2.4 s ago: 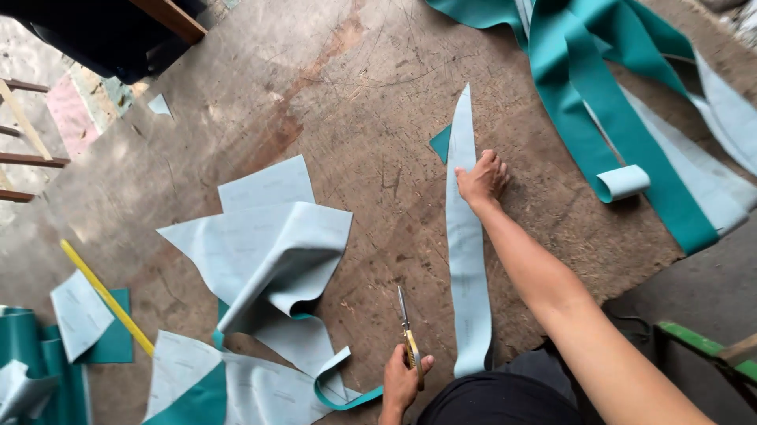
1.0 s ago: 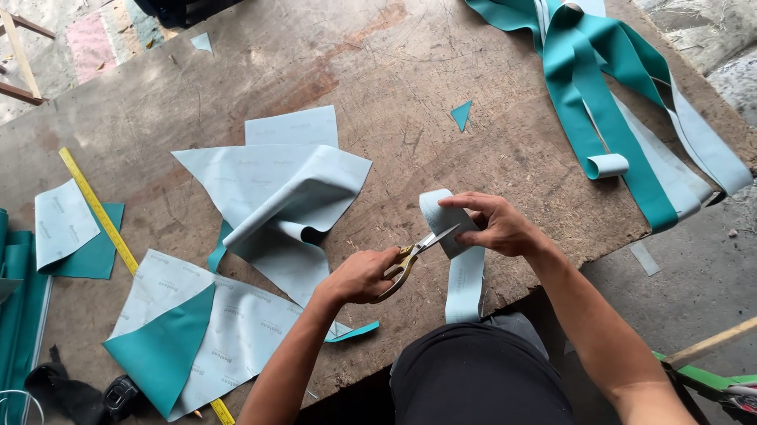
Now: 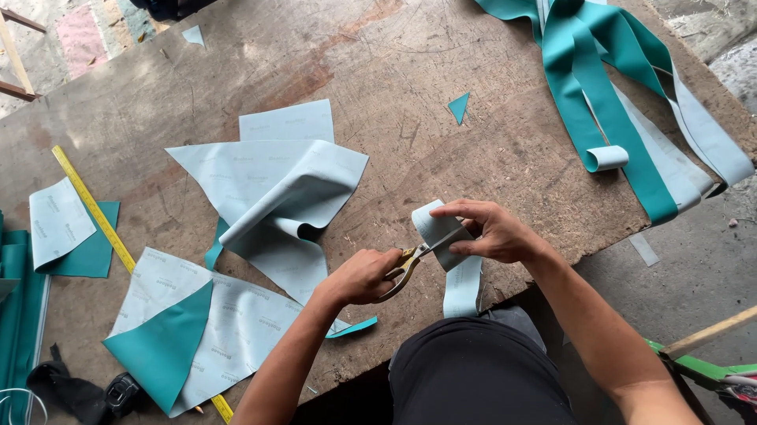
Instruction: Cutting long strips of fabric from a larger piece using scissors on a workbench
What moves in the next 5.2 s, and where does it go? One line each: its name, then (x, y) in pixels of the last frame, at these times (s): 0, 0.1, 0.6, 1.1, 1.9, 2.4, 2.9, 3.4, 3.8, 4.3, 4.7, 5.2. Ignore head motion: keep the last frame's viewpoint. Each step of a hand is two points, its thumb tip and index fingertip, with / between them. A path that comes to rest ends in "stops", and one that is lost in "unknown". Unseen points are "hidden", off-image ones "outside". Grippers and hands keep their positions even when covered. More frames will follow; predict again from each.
gold-handled scissors: (415, 256) (416, 257) (415, 248) (382, 305) (397, 314) (427, 315) (458, 348) (474, 389) (475, 372) stops
long pale blue fabric strip: (459, 260) (460, 261) (461, 250) (473, 217) (469, 180) (471, 220) (474, 235) (477, 260) (479, 267) stops
pointed teal and pale blue fabric offcut: (454, 251) (455, 252) (468, 231) (520, 67) hidden hidden hidden hidden hidden hidden hidden hidden
left hand: (390, 282)/(395, 267) (389, 283)/(393, 269) (395, 274)/(396, 263) (391, 331)/(392, 312) (420, 334)/(406, 318) (445, 337)/(431, 333) (483, 373)/(468, 371) (489, 422)/(480, 399) (489, 401)/(480, 384) (491, 405)/(489, 400) (488, 405)/(478, 394) (495, 409)/(490, 398)
right hand: (451, 249)/(434, 215) (451, 249)/(435, 213) (461, 225)/(451, 170) (474, 213)/(485, 181) (466, 260)/(482, 233) (483, 305)/(513, 294) (492, 333)/(517, 302) (475, 336)/(480, 321) (474, 340)/(480, 320) (475, 342)/(480, 317) (475, 354)/(480, 323) (479, 345)/(480, 315)

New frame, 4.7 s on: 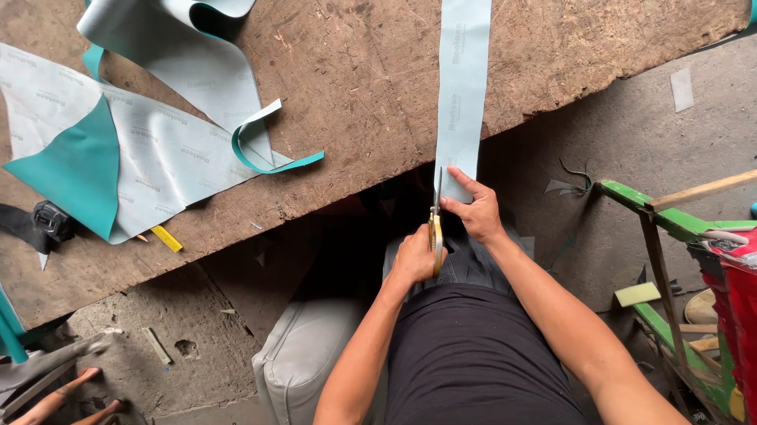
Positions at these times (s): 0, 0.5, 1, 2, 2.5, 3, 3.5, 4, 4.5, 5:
gold-handled scissors: (436, 220) (437, 224) (438, 224) (441, 219) (443, 215) (444, 212) (451, 210) (451, 214) (448, 213) (441, 213)
long pale blue fabric strip: (462, 97) (463, 101) (464, 103) (465, 102) (465, 101) (464, 98) (468, 97) (460, 127) (463, 89) (463, 98)
left hand: (440, 254)/(433, 242) (447, 258)/(446, 247) (447, 255)/(447, 251) (445, 251)/(439, 243) (447, 248)/(439, 240) (451, 244)/(441, 236) (460, 243)/(455, 236) (463, 245)/(450, 239) (464, 243)/(451, 230) (448, 248)/(442, 234)
right hand: (438, 201)/(451, 167) (443, 192)/(452, 157) (444, 198)/(451, 162) (444, 200)/(451, 165) (446, 207)/(451, 170) (448, 211)/(452, 174) (467, 175)/(474, 146) (457, 175)/(462, 152) (450, 180)/(458, 146) (443, 188)/(451, 151)

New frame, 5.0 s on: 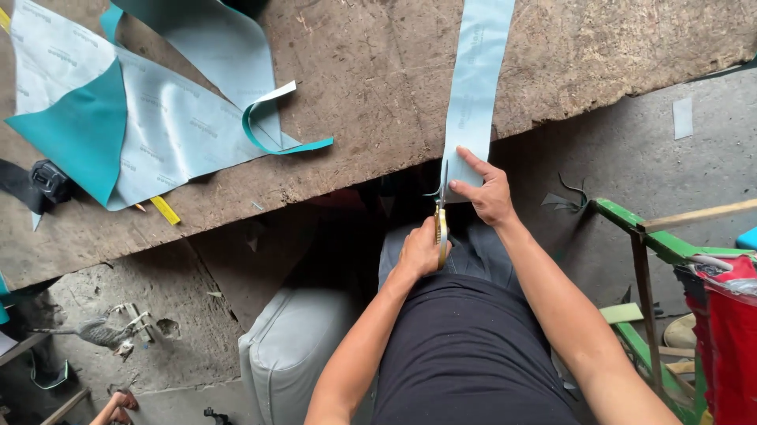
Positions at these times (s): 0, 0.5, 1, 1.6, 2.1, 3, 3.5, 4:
right hand: (446, 185)/(457, 149) (447, 195)/(459, 156) (447, 200)/(460, 160) (449, 193)/(461, 160) (448, 200)/(460, 164) (453, 188)/(465, 154) (455, 188)/(465, 154) (458, 183)/(469, 150)

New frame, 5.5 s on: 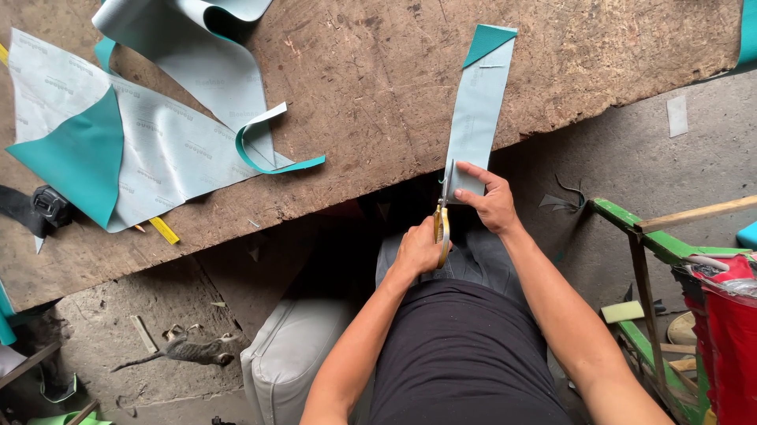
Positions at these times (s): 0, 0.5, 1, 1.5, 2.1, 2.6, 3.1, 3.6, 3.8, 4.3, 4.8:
long pale blue fabric strip: (478, 113) (479, 114) (479, 121) (485, 127) (486, 126) (487, 131) (487, 138) stops
small teal fabric triangle: (486, 42) (487, 45) (489, 52) (496, 65) (495, 71) (498, 77) (495, 87) (494, 90) (495, 90) (498, 97) (499, 96)
right hand: (452, 193)/(460, 163) (455, 185)/(462, 162) (450, 192)/(460, 162) (451, 194)/(462, 162) (462, 187)/(472, 157) (459, 189)/(474, 154) (462, 189)/(476, 156) (460, 192)/(475, 157) (461, 192)/(476, 157) (463, 191)/(477, 158) (469, 179)/(481, 154)

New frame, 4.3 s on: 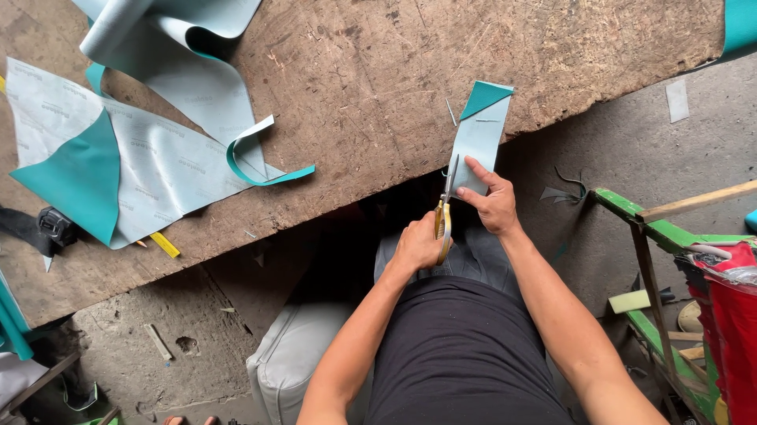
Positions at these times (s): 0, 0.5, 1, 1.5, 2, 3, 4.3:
long pale blue fabric strip: (477, 144) (477, 141) (472, 151) (469, 152) (467, 155) (472, 163) (484, 162)
small teal fabric triangle: (484, 97) (484, 96) (476, 110) (475, 111) (470, 119) (476, 128) (484, 125)
left hand: (450, 236)/(438, 230) (447, 239)/(440, 239) (446, 243)/(436, 223) (438, 238)/(432, 236) (441, 236)/(428, 229) (442, 232)/(432, 226) (454, 223)/(441, 213)
right hand: (454, 192)/(466, 158) (459, 180)/(470, 155) (451, 193)/(461, 163) (446, 193)/(457, 160) (441, 193)/(453, 161) (449, 192)/(463, 160) (463, 186)/(481, 146)

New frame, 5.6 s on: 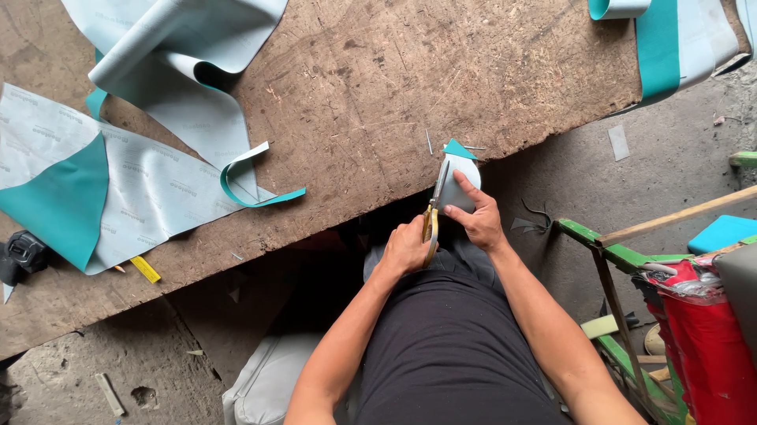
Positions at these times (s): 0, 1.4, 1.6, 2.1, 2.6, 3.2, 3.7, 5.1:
gold-handled scissors: (433, 209) (337, 133) (340, 134) (336, 129) (336, 141) stops
long pale blue fabric strip: (458, 185) (515, 26) outside outside outside outside (469, 29) outside
left hand: (437, 236)/(424, 233) (351, 151)/(341, 163) (347, 154)/(334, 166) (358, 145)/(347, 151) (354, 153)/(350, 159) (357, 155)/(350, 159) (356, 152)/(348, 158) (352, 153)/(347, 158)
right hand: (441, 210)/(454, 172) outside outside unknown

